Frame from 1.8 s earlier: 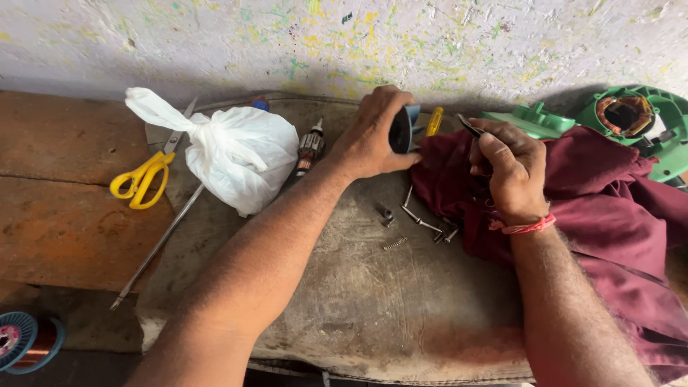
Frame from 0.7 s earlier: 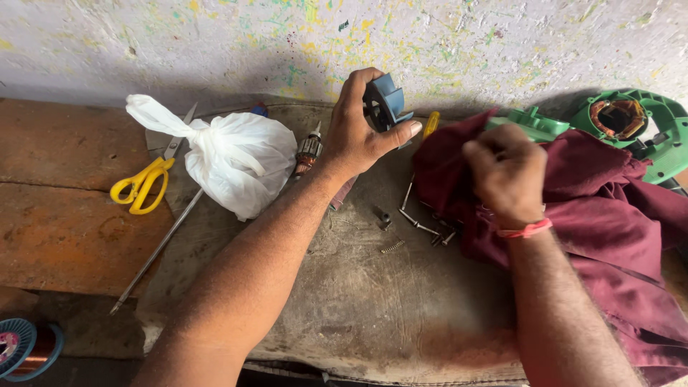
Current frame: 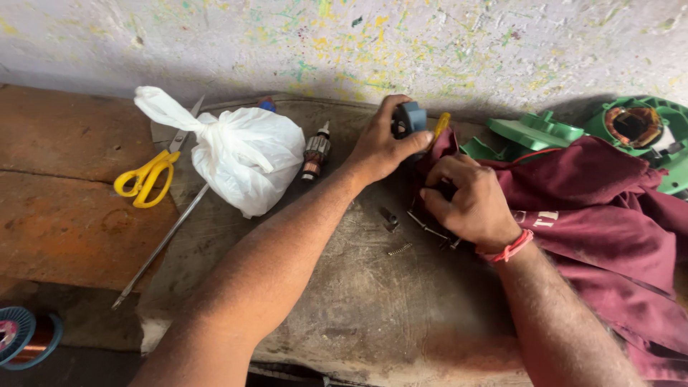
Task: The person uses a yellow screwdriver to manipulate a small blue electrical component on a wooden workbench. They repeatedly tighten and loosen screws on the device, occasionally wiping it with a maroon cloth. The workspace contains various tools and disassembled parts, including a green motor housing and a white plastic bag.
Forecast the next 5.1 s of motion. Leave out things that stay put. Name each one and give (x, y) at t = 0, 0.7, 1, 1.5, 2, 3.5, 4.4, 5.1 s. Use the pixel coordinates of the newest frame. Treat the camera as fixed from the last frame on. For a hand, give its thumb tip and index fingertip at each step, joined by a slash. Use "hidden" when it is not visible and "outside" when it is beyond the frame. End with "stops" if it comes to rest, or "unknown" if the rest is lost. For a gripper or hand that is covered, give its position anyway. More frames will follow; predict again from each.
left hand: (429, 139)/(410, 103) (430, 146)/(410, 106) (429, 146)/(409, 108) (426, 147)/(411, 107) (429, 148)/(413, 108) (423, 145)/(410, 117) (428, 148)/(418, 118) (430, 142)/(416, 112)
right hand: (429, 195)/(437, 186) (426, 199)/(436, 194) (415, 205)/(416, 189) (422, 206)/(427, 196) (454, 168)/(457, 160) (496, 145)/(509, 153) (419, 188)/(414, 173) (415, 190)/(425, 170)

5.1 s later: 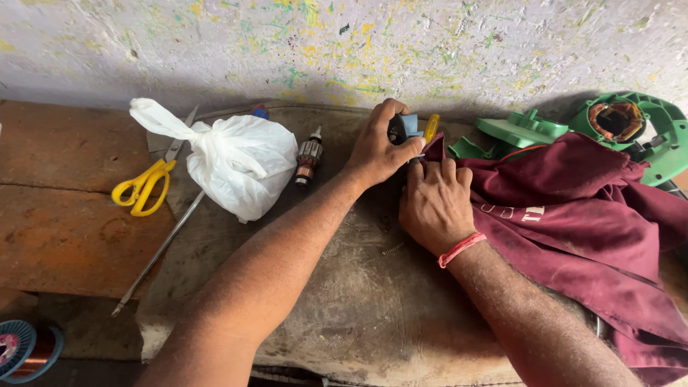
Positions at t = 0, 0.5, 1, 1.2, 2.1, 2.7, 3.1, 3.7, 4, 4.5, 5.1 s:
blue plastic fan impeller: (405, 130) (407, 134) (409, 132) (407, 132) (407, 129) (405, 149) (405, 143) (403, 130) stops
left hand: (421, 143)/(406, 114) (424, 147)/(409, 120) (422, 146)/(409, 118) (420, 148)/(408, 120) (420, 144)/(408, 116) (417, 125)/(410, 121) (421, 140)/(409, 111) (422, 144)/(406, 107) (427, 150)/(410, 108) (423, 145)/(408, 108) (421, 146)/(409, 110)
right hand: (408, 190)/(417, 171) (420, 191)/(413, 172) (406, 190)/(409, 174) (412, 190)/(408, 174) (411, 188)/(416, 174) (466, 142)/(463, 160) (449, 159)/(452, 151) (407, 191)/(413, 162) (411, 186)/(406, 168) (457, 151)/(467, 139) (404, 196)/(408, 172)

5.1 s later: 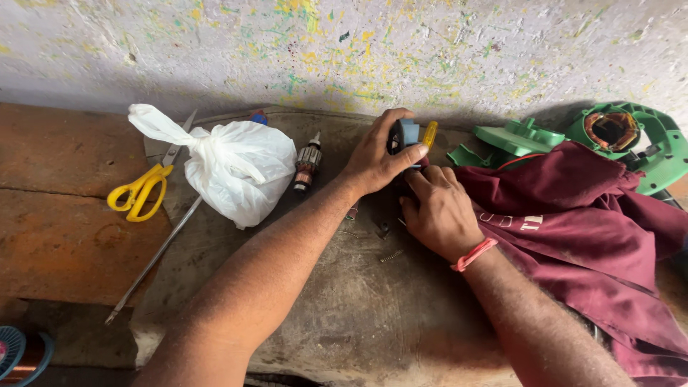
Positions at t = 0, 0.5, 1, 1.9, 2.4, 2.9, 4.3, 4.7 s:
maroon cloth: (572, 232) (573, 233) (578, 234) (577, 237) (576, 234) (576, 234) (579, 236) (585, 236)
right hand: (405, 202)/(409, 178) (416, 197)/(411, 176) (423, 198)/(417, 193) (403, 207)/(410, 193) (418, 199)/(421, 190) (411, 201)/(413, 190) (413, 198)/(416, 184) (466, 170)/(469, 156)

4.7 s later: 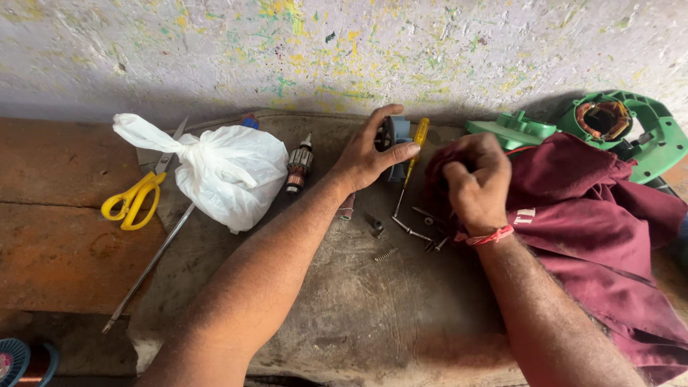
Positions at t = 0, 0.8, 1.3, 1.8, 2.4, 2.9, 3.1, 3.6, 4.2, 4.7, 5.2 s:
blue plastic fan impeller: (394, 143) (386, 136) (374, 143) (400, 141) (402, 138) (399, 129) (404, 132) (386, 151) (366, 159) (380, 164) (390, 172)
maroon cloth: (568, 226) (555, 226) (568, 225) (570, 231) (565, 229) (563, 229) (562, 227) (542, 209) (576, 223) stops
yellow screwdriver: (415, 152) (415, 152) (415, 152) (415, 152) (415, 152) (415, 152) (415, 152) (415, 152) (402, 154) (462, 100) (471, 121)
left hand: (414, 151)/(401, 110) (409, 145)/(390, 121) (370, 133)/(376, 92) (390, 146)/(404, 114) (386, 136)/(391, 102) (387, 138)/(391, 105) (395, 143)/(395, 106) (372, 136)/(384, 114) (364, 134)/(363, 121) (383, 146)/(377, 130) (395, 190)/(393, 122)
right hand: (450, 166)/(452, 152) (400, 201)/(399, 187) (457, 152)/(473, 125) (422, 160)/(428, 147) (410, 180)/(410, 175) (405, 176)/(405, 137) (401, 181)/(409, 145) (575, 123)/(574, 117) (391, 181)/(416, 160) (460, 143)/(468, 112) (439, 152)/(438, 153)

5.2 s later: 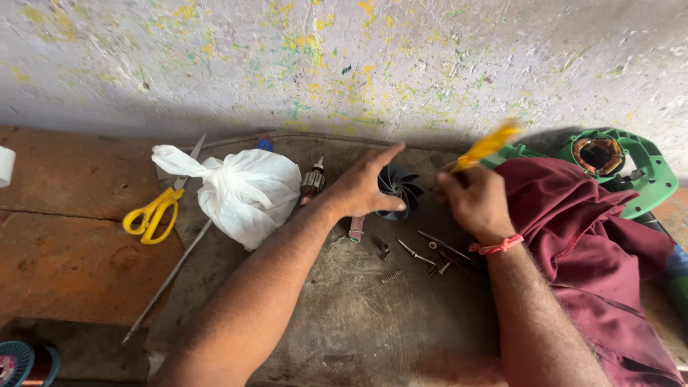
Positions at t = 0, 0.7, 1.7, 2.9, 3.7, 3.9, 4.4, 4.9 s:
blue plastic fan impeller: (396, 190) (398, 187) (399, 186) (403, 189) (401, 186) (400, 185) (402, 178) (399, 240)
yellow screwdriver: (476, 155) (481, 183) (472, 185) (489, 193) (476, 198) (477, 195) (494, 180) (491, 236)
left hand: (400, 207)/(400, 144) (408, 202)/(401, 150) (407, 202)/(402, 149) (409, 204)/(406, 151) (408, 203)/(404, 151) (408, 203)/(403, 150) (409, 198)/(404, 146) (406, 255)/(401, 203)
right hand: (443, 173)/(442, 174) (427, 185)/(428, 182) (417, 186)/(419, 180) (424, 183)/(425, 185) (415, 186)/(420, 186) (414, 185)/(419, 186) (423, 183)/(424, 183) (418, 242)/(417, 242)

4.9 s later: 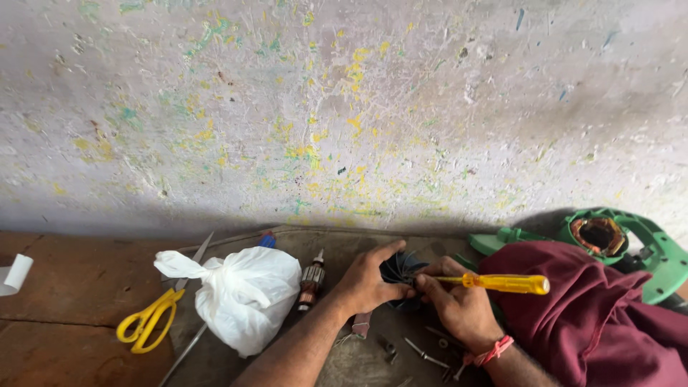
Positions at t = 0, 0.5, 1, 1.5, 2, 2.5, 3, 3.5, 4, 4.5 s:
blue plastic fan impeller: (403, 278) (401, 229) stops
yellow screwdriver: (484, 282) (479, 232) (484, 223) (474, 229) (469, 233) (474, 234) (476, 231) (478, 231) (478, 230) (472, 231)
left hand: (411, 294)/(402, 240) (411, 245)/(402, 197) stops
right hand: (422, 280)/(421, 279) (422, 226)/(423, 224) (424, 222)/(421, 220) (417, 226)/(416, 219) (415, 226)/(416, 223) (416, 228)/(416, 222) stops

